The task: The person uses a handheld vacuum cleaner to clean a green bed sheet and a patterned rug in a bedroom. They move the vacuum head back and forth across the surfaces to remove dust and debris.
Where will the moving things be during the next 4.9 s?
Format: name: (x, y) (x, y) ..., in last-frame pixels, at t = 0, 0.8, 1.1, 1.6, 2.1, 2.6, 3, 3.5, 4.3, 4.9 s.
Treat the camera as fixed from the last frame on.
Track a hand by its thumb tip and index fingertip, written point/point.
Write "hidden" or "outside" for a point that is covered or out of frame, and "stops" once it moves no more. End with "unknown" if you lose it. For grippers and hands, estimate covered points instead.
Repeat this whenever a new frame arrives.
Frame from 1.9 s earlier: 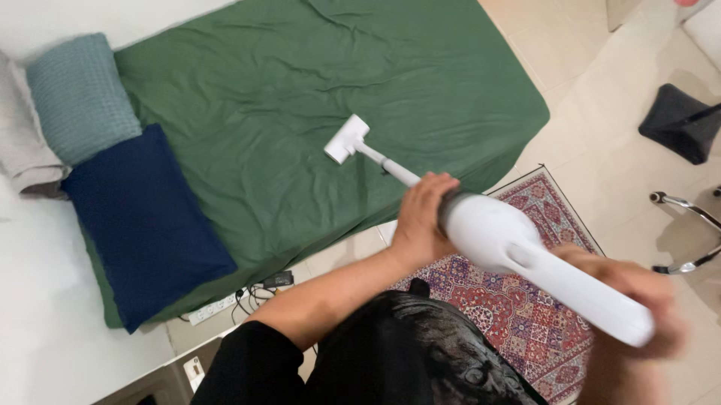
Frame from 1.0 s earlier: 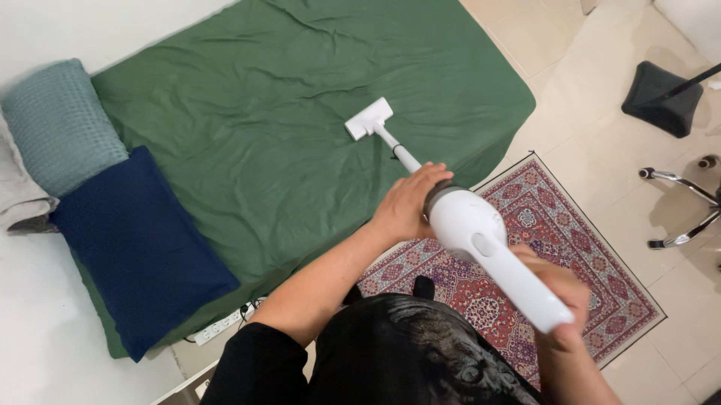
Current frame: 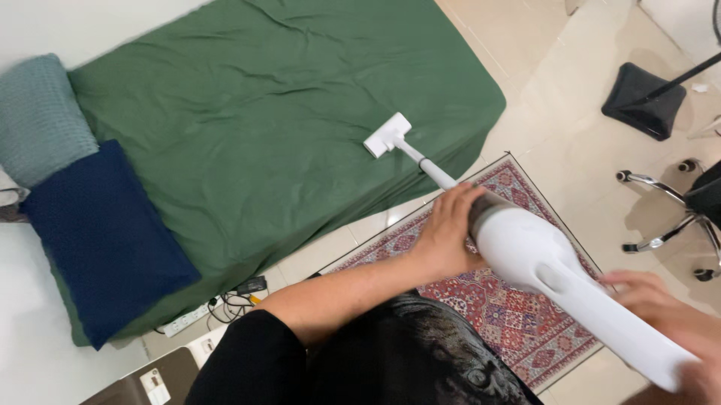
white handheld stick vacuum cleaner: (505, 231) (516, 206) (496, 175) (448, 125) (445, 117) (513, 126) (582, 157) (531, 149) (469, 98) (506, 91)
left hand: (487, 261)/(477, 187) (494, 229)/(494, 172) (481, 195)/(476, 146) (439, 145)/(429, 100) (436, 136)/(425, 92) (492, 151)/(486, 99) (565, 178)/(554, 115) (506, 168)/(508, 118) (457, 134)/(442, 82) (488, 135)/(481, 75)
right hand: (636, 361)/(617, 343) (634, 301)/(599, 297) (588, 246)/(569, 250) (510, 170)/(509, 177) (503, 152)/(503, 164) (617, 163)/(598, 183) outside/(707, 231) (621, 227)/(602, 211) (510, 166)/(506, 153) (563, 161)/(549, 156)

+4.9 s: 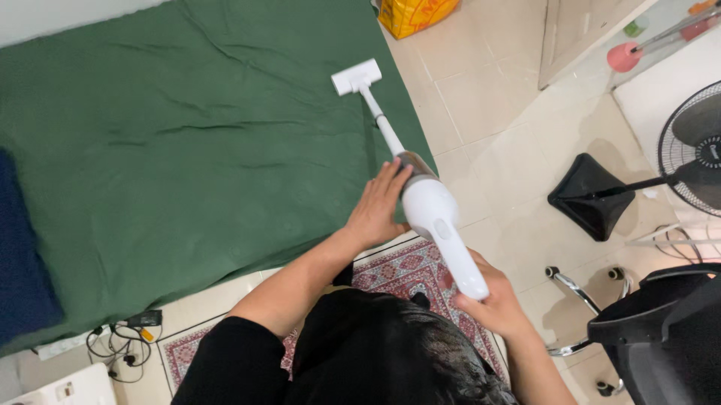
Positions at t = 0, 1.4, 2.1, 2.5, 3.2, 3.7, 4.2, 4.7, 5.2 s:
white handheld stick vacuum cleaner: (425, 194) (401, 107) (432, 158) (497, 239) (545, 190) (515, 215) (588, 290) (520, 252) (434, 229)
left hand: (409, 229)/(408, 166) (393, 131)/(390, 73) (420, 173)/(425, 119) (481, 242)/(481, 181) (506, 199)/(522, 150) (484, 221)/(488, 175) (554, 296)/(547, 243) (493, 261)/(484, 216) (414, 237)/(399, 198)
right hand: (453, 299)/(448, 283) (424, 181)/(424, 187) (486, 252)/(474, 266) (579, 314)/(573, 309) (720, 304)/(651, 299) (673, 288)/(626, 301) outside (710, 251)/(679, 282) (550, 202)/(555, 227)

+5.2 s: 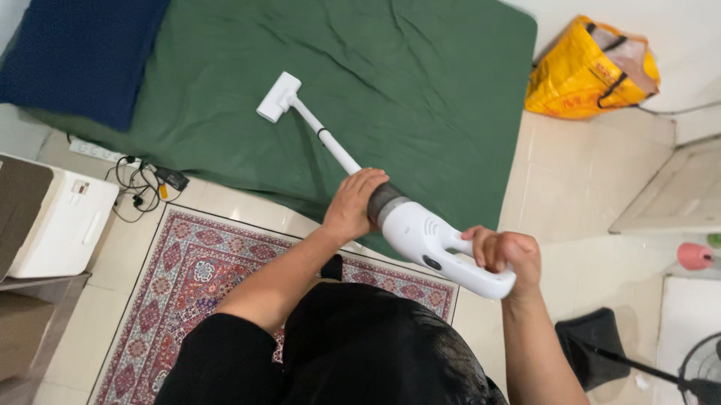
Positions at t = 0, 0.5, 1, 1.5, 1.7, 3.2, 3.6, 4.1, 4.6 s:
white handheld stick vacuum cleaner: (400, 219) (350, 173) (352, 174) (500, 161) (592, 159) (463, 153) (409, 134) (292, 151) (358, 166)
left hand: (380, 222)/(384, 178) (334, 181)/(322, 139) (338, 182)/(315, 148) (475, 186)/(457, 131) (544, 190)/(529, 131) (428, 179)/(425, 131) (397, 160)/(375, 108) (314, 167)/(272, 130) (364, 186)/(328, 145)
right hand: (512, 242)/(505, 269) (445, 148)/(450, 179) (440, 123)/(447, 156) (663, 76)/(642, 139) (612, 82)/(587, 135) (614, 128)/(580, 133) (561, 105)/(520, 116) (395, 143)/(371, 164) (490, 189)/(469, 193)

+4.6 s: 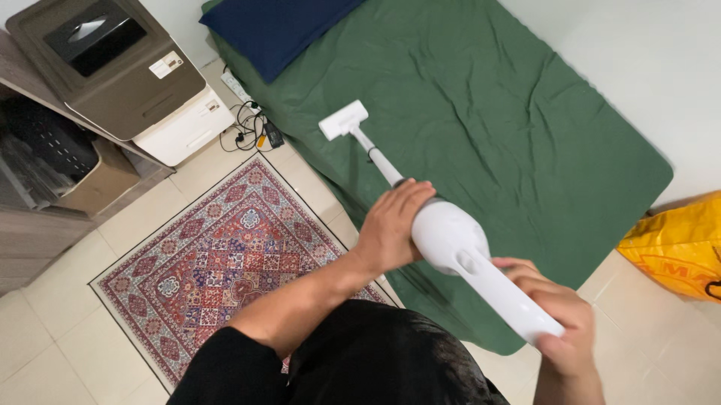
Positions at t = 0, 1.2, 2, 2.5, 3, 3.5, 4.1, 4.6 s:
white handheld stick vacuum cleaner: (437, 223) (432, 250) (426, 259) (404, 217) (419, 256) (438, 318) (417, 287) (415, 260)
left hand: (427, 240)/(427, 189) (421, 287)/(440, 220) (430, 280)/(428, 236) (402, 242)/(407, 196) (414, 291)/(429, 234) (412, 356)/(457, 296) (357, 352)/(426, 274) (381, 340)/(423, 271)
right hand: (537, 333)/(512, 320) outside/(481, 392) (399, 342)/(419, 310) (380, 267)/(386, 257) (378, 317)/(394, 301) (378, 386)/(400, 363) (334, 340)/(367, 315) (315, 331)/(367, 274)

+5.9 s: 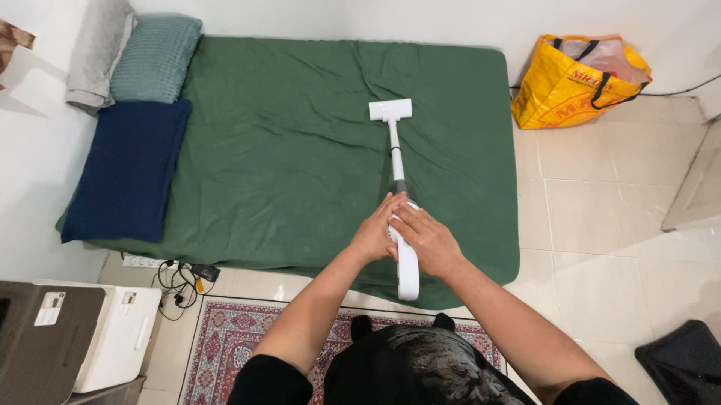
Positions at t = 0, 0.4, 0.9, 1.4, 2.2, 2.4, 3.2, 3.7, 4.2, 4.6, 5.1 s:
white handheld stick vacuum cleaner: (402, 204) (402, 195) (423, 239) (429, 213) (455, 264) (478, 312) (494, 293) (532, 296) (516, 273) (519, 273) (499, 239)
left hand: (404, 242)/(404, 197) (405, 233)/(403, 190) (440, 323)/(431, 233) (436, 268)/(436, 211) (474, 335)/(466, 254) (488, 391)/(490, 294) (500, 349)/(492, 280) (533, 359)/(540, 287) (496, 314)/(523, 258) (493, 284)/(522, 237) (476, 253)/(503, 209)
right hand: (391, 251)/(391, 219) (391, 245)/(392, 210) (413, 311)/(421, 263) (418, 263)/(423, 233) (451, 321)/(458, 282) (478, 374)/(484, 328) (506, 352)/(531, 327) outside/(575, 372) (523, 354)/(548, 327) (541, 359)/(561, 334) (519, 322)/(537, 294)

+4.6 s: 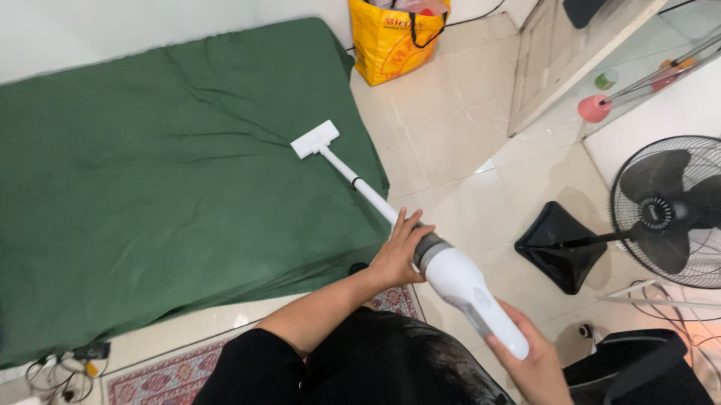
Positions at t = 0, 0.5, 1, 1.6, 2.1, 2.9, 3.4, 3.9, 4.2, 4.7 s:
white handheld stick vacuum cleaner: (443, 263) (415, 237) (443, 192) (479, 232) (486, 216) (474, 148) (445, 119) (511, 128) (484, 107) (428, 86)
left hand: (427, 281)/(433, 228) (402, 257)/(409, 207) (429, 216)/(434, 165) (470, 257)/(462, 202) (480, 239)/(464, 191) (466, 172)/(451, 128) (438, 146)/(427, 100) (507, 153)/(486, 104) (478, 131)/(463, 85) (426, 111)/(406, 71)
right hand: (488, 337)/(496, 305) (458, 310)/(464, 276) (486, 254)/(489, 223) (546, 304)/(538, 261) (553, 280)/(539, 239) (531, 192)/(518, 156) (499, 150)/(488, 126) (564, 146)/(548, 129) (545, 125)/(531, 115) (482, 90)/(466, 87)

